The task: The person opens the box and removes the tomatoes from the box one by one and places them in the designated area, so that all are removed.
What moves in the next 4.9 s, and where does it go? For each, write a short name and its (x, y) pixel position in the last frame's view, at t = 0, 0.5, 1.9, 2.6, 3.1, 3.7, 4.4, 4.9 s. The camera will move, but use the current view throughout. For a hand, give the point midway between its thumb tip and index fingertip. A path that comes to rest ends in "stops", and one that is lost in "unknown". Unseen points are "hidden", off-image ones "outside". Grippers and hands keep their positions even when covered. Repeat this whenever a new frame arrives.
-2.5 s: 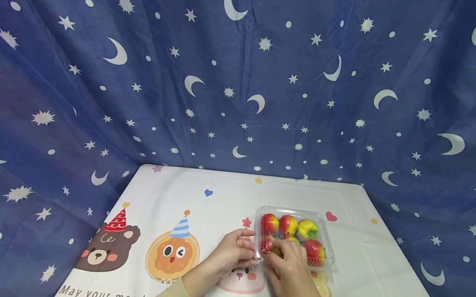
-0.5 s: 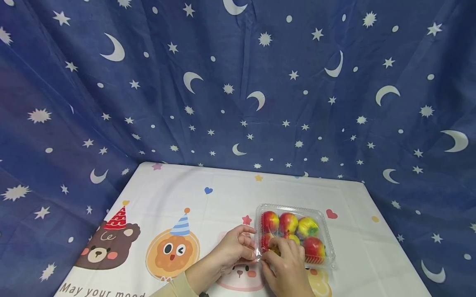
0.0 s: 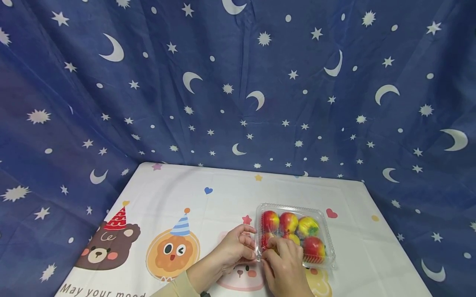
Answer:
right hand: (261, 260) (262, 258) (263, 252) (263, 256) (262, 257) (263, 255) (276, 243) (292, 233)

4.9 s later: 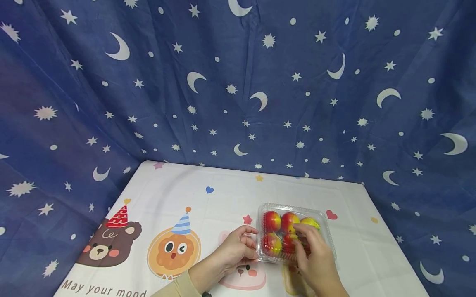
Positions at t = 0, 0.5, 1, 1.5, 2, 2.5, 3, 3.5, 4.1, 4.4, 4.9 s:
left hand: (259, 244) (259, 244) (259, 244) (259, 244) (259, 244) (259, 244) (259, 244) (257, 241) (251, 234) (250, 226) (259, 225)
right hand: (293, 233) (312, 228) (328, 226) (340, 230) (339, 237) (335, 240) (335, 245) (332, 244) stops

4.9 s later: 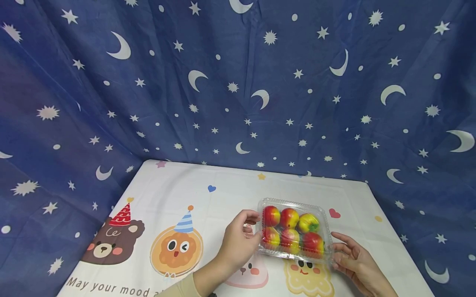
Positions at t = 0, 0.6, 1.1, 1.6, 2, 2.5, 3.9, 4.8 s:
left hand: (261, 223) (282, 235) (297, 244) (305, 253) (313, 259) (319, 262) (330, 264) (332, 266)

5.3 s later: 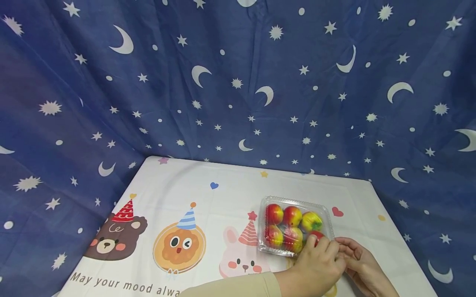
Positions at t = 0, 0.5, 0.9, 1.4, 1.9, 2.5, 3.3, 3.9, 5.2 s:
left hand: (336, 263) (335, 261) (336, 261) (337, 261) (337, 261) (336, 262) (337, 261) (334, 263) (337, 252)

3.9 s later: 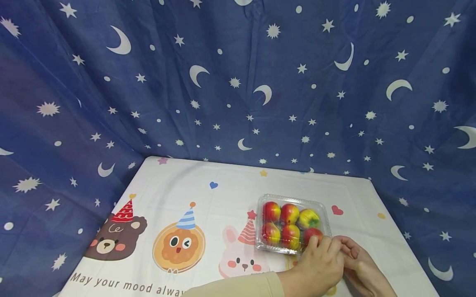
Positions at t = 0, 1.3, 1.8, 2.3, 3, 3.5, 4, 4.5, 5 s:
left hand: (334, 261) (337, 251) (338, 249) (335, 251) (329, 251) (319, 243) (313, 235) (309, 227) (303, 218)

